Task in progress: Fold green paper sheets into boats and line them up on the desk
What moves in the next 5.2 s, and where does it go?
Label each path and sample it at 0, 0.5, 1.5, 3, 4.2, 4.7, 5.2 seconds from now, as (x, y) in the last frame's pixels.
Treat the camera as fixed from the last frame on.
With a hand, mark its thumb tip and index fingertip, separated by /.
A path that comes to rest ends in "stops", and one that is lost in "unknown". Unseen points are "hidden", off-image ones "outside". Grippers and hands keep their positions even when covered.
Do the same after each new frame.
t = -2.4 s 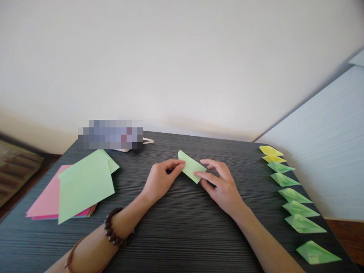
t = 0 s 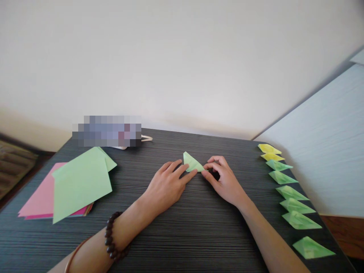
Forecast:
left hand: (186, 181)/(198, 172) (186, 181)/(197, 173) (186, 180)/(196, 172) (187, 181)/(197, 173) (187, 182)/(197, 175) (186, 183)/(195, 176) (187, 183)/(193, 179)

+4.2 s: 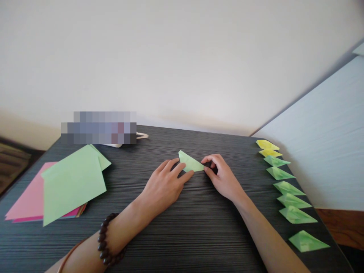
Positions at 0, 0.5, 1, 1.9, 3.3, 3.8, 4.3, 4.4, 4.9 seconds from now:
green folded paper: (190, 162) (190, 162) (190, 163) (191, 164) (189, 174) stops
left hand: (184, 179)/(194, 173) (184, 180)/(193, 174) (184, 181)/(191, 177) (185, 182)/(194, 176) (182, 171)/(184, 169) (178, 174)/(188, 174) (180, 179)/(187, 176) (183, 177)/(186, 176) (185, 178)/(185, 179)
right hand: (207, 168)/(203, 163) (205, 169)/(202, 163) (200, 169)/(201, 164) (202, 168)/(201, 162) (199, 172)/(194, 168) (200, 172)/(192, 172) (200, 175)/(194, 175) (197, 174)/(195, 175) (196, 170)/(195, 169)

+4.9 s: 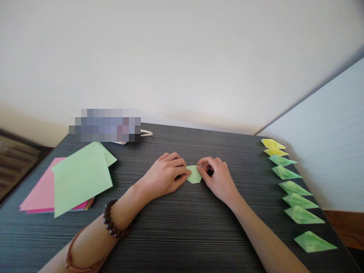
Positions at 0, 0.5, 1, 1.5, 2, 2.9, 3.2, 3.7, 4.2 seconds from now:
left hand: (189, 175)/(189, 176) (186, 173)/(185, 176) (187, 170)/(186, 173) (188, 174)/(186, 176) (186, 172)/(184, 174) (180, 171)/(178, 173) (179, 171)/(177, 172) (176, 171)/(175, 172) (180, 169)/(179, 164)
right hand: (199, 168)/(198, 167) (204, 167)/(200, 165) (200, 171)/(199, 171) (196, 174)/(196, 176) (196, 174)/(196, 173) (197, 174)/(196, 171) (198, 174)/(196, 171) (198, 173)/(197, 170) (201, 172)/(200, 169)

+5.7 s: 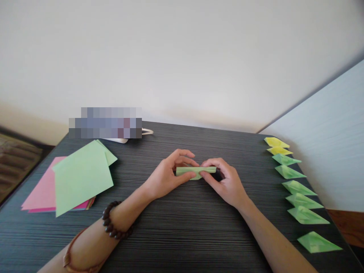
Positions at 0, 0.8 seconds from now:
left hand: (195, 173)/(194, 160) (190, 172)/(196, 171)

